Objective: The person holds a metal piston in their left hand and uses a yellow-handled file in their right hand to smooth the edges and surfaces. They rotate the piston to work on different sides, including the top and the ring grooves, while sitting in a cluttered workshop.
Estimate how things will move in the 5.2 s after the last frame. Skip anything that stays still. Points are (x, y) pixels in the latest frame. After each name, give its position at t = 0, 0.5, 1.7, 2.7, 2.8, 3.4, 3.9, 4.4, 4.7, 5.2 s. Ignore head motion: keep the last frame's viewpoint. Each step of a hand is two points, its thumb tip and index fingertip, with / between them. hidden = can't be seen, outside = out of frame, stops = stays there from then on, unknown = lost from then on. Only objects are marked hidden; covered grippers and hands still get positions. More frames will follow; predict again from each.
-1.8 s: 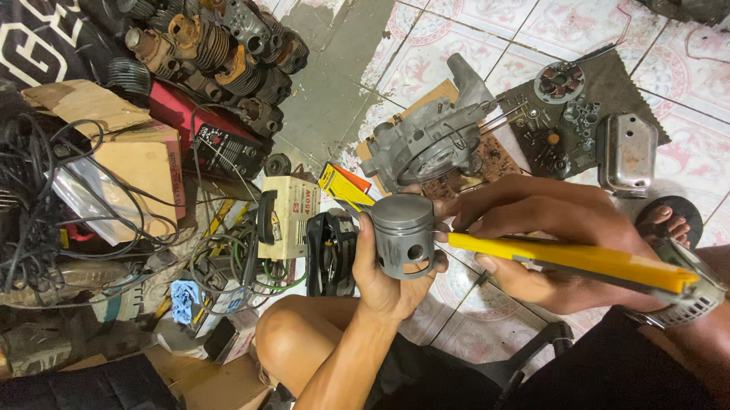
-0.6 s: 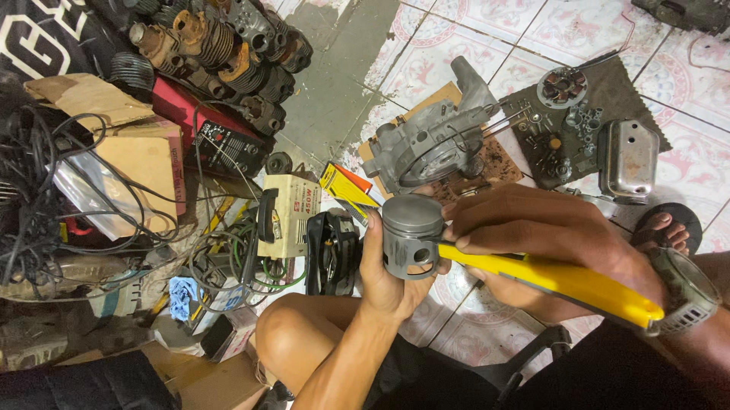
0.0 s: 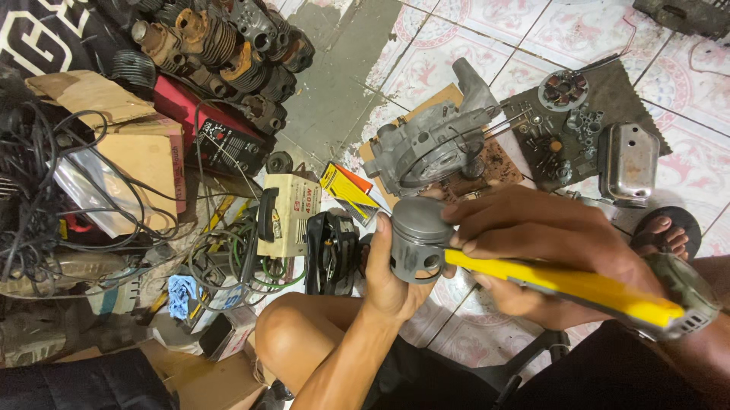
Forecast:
grey metal piston: (419, 239) (414, 239) (423, 240) (392, 213) (393, 214) (406, 226) (388, 224) (377, 227) (379, 231) (376, 234)
yellow-handled blade tool: hidden hidden hidden (512, 302) (504, 296) (468, 249) (466, 232) (465, 246) (468, 255) (468, 255)
left hand: (379, 219)/(438, 196) (374, 219)/(431, 192) (391, 221)/(441, 195) (371, 207)/(395, 184) (376, 207)/(394, 181) (411, 213)/(410, 195) (396, 207)/(387, 193) (384, 210)/(379, 197) (386, 217)/(379, 204) (378, 212)/(375, 201)
right hand: (490, 281)/(464, 257) (491, 280)/(466, 257) (477, 281)/(460, 258) (467, 217)/(460, 217) (468, 220)/(457, 213) (490, 202)/(471, 196) (487, 233)/(487, 223) (490, 251)/(496, 248) (479, 256)/(483, 242) (464, 245)/(467, 243)

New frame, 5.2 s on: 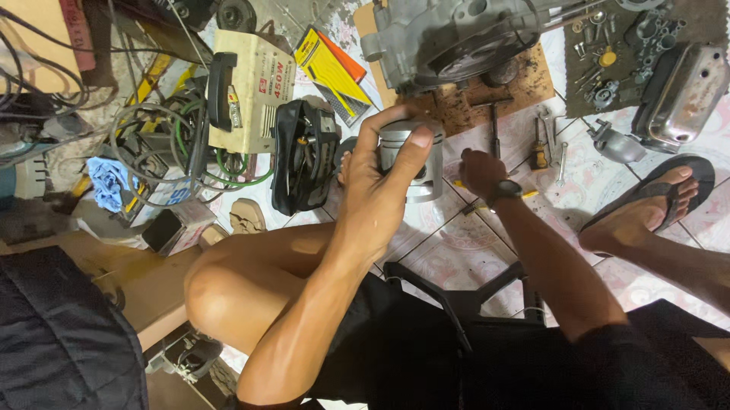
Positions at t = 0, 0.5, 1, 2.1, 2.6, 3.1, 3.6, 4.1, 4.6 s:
grey metal piston: (409, 161) (431, 166) (475, 194) (525, 183) (506, 181) (507, 183) (514, 181) (499, 177) (490, 167)
steel piston pin: hidden (530, 137) (597, 185) (616, 213) (635, 206) (632, 208) (643, 185) (610, 156) hidden
left hand: (429, 127)/(409, 103) (444, 132)/(441, 103) (451, 152)/(476, 125) (536, 156)/(528, 124) (488, 145)/(500, 149) (490, 144)/(513, 144) (498, 145)/(517, 137) (485, 153)/(504, 133) (485, 142)/(491, 95)
right hand: (462, 165)/(464, 162) (526, 149)/(524, 119) (595, 212)/(590, 160) (602, 237)/(624, 197) (616, 225)/(639, 182) (615, 224)/(639, 187) (625, 205)/(637, 162) (595, 179)/(605, 136) (493, 169)/(497, 165)

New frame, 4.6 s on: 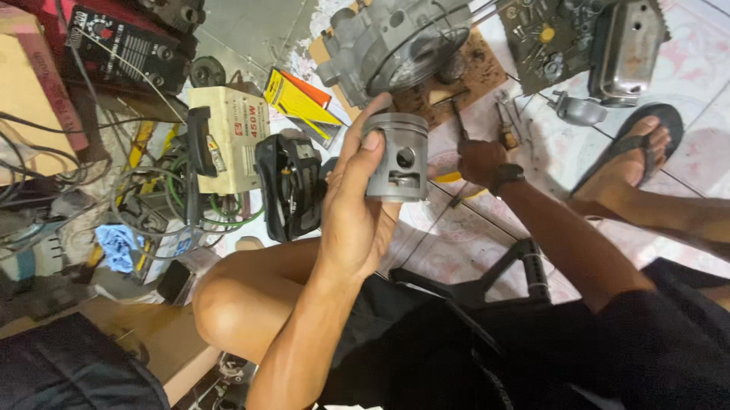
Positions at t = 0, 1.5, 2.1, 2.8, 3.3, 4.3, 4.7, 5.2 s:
grey metal piston: (397, 157) (402, 180) (413, 181) (437, 198) (436, 208) stops
yellow-handled blade tool: (449, 177) (506, 87) outside outside outside outside outside outside
left hand: (377, 137)/(386, 97) (379, 163)/(392, 116) (388, 160)/(412, 116) (377, 148)/(457, 171) (377, 145)/(461, 204) (379, 157)/(461, 190) (374, 158)/(456, 172) (372, 158)/(452, 185)
right hand: (461, 160)/(465, 156) (466, 133)/(461, 106) (596, 175)/(556, 130) (540, 202)/(505, 155) (528, 203)/(505, 146) (526, 206)/(499, 167) (525, 205)/(499, 166) (525, 202)/(505, 152)

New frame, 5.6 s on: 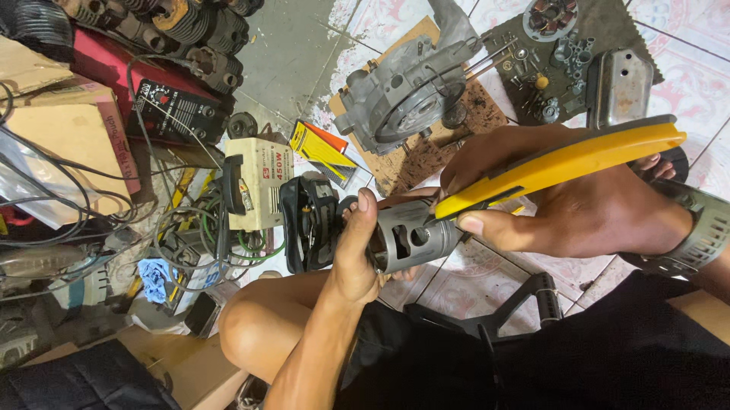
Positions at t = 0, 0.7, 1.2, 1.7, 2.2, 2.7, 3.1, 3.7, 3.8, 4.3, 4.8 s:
grey metal piston: (415, 235) (411, 233) (408, 232) (405, 231) (405, 232) (403, 230) (400, 229) stops
yellow-handled blade tool: (557, 163) (559, 181) (562, 188) (563, 195) (563, 202) (565, 207) (563, 213) (559, 231) (554, 248) (556, 253) (557, 258)
left hand: (365, 196)/(435, 210) (363, 196)/(434, 197) (363, 198)/(430, 185) (362, 197)/(429, 181) (364, 204)/(427, 183) (362, 205)/(426, 181) (365, 211)/(420, 175) (366, 212)/(415, 172) stops
right hand: (466, 223)/(448, 193) (461, 226)/(437, 203) (460, 226)/(435, 202) (461, 233)/(438, 207) (461, 238)/(438, 211) (457, 240)/(439, 213) (457, 238)/(436, 208) (456, 251)/(436, 217) (462, 266)/(440, 222) (466, 257)/(442, 226) (458, 261)/(445, 235)

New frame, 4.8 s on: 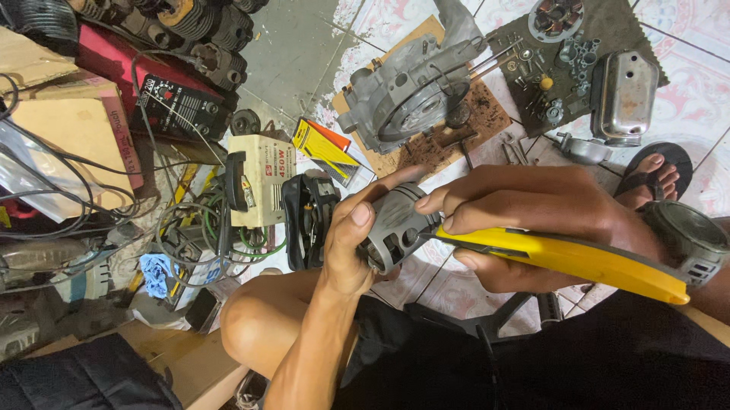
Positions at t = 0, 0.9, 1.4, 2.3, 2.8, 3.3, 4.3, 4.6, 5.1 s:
grey metal piston: (399, 228) (398, 227) (398, 226) (398, 226) (401, 215) (394, 207) stops
yellow-handled blade tool: (561, 257) (562, 261) (559, 265) (556, 273) (546, 274) (525, 283) (520, 285) stops
left hand: (368, 212)/(415, 171) (369, 216)/(414, 169) (372, 217)/(415, 168) (371, 216)/(414, 164) (372, 215)/(398, 171) (364, 198)/(401, 158) stops
right hand: (461, 259)/(449, 233) (462, 262)/(450, 234) (461, 260)/(452, 239) (467, 276)/(451, 241) (469, 269)/(451, 224) (450, 270)/(452, 232) stops

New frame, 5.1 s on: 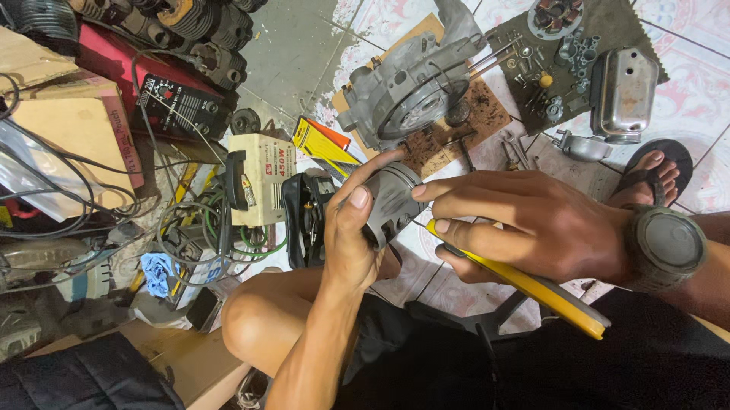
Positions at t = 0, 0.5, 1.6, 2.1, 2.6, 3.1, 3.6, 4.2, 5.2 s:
yellow-handled blade tool: (517, 278) (516, 277) (517, 280) (515, 280) (514, 284) (515, 287) (514, 288) (513, 295) (511, 290)
left hand: (364, 194)/(398, 156) (365, 193)/(399, 157) (366, 192)/(398, 158) (362, 193)/(397, 158) (364, 195)/(398, 157) (363, 201)/(395, 155) (365, 206)/(394, 152) (369, 220)/(385, 148) (364, 204)/(392, 152)
right hand: (444, 264)/(455, 231) (452, 253)/(444, 220) (447, 258)/(451, 221) (443, 264)/(444, 229) (438, 269)/(444, 231) (441, 266)/(449, 230) (439, 271)/(446, 238) (438, 274)/(447, 246) (440, 262)/(457, 241)

